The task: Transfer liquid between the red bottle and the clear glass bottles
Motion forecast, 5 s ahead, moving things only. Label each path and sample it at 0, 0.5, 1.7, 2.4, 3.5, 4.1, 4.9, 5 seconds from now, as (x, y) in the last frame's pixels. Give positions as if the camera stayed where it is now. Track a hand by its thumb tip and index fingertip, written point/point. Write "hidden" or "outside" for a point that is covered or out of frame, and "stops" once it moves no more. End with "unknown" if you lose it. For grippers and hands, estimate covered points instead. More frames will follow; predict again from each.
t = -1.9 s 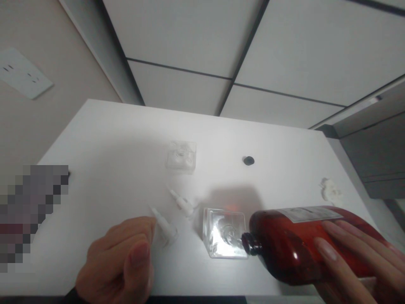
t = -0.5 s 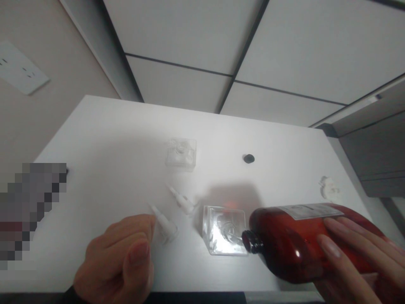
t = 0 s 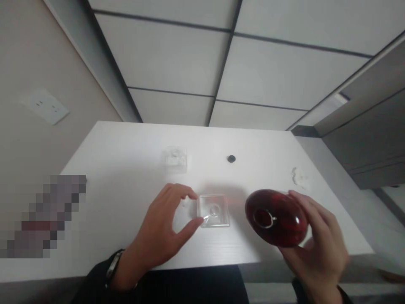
red bottle: (277, 219) (318, 260) (298, 252) (294, 237) (256, 229) (259, 228) (264, 227) (263, 228)
square clear glass bottle: (213, 211) (214, 202) (217, 181) stops
square clear glass bottle: (175, 160) (175, 160) (196, 207) (215, 234) stops
left hand: (197, 210)/(195, 203) (214, 210)/(226, 177) (189, 211)/(191, 180) (63, 201)/(77, 186) (157, 180)/(144, 196) (160, 181)/(146, 201) stops
right hand: (273, 217)/(296, 197) (294, 274)/(322, 246) (282, 264)/(302, 237) (276, 247)/(293, 222) (266, 228)/(268, 213) (269, 224)/(269, 216) (271, 223)/(269, 219) (271, 223)/(269, 220)

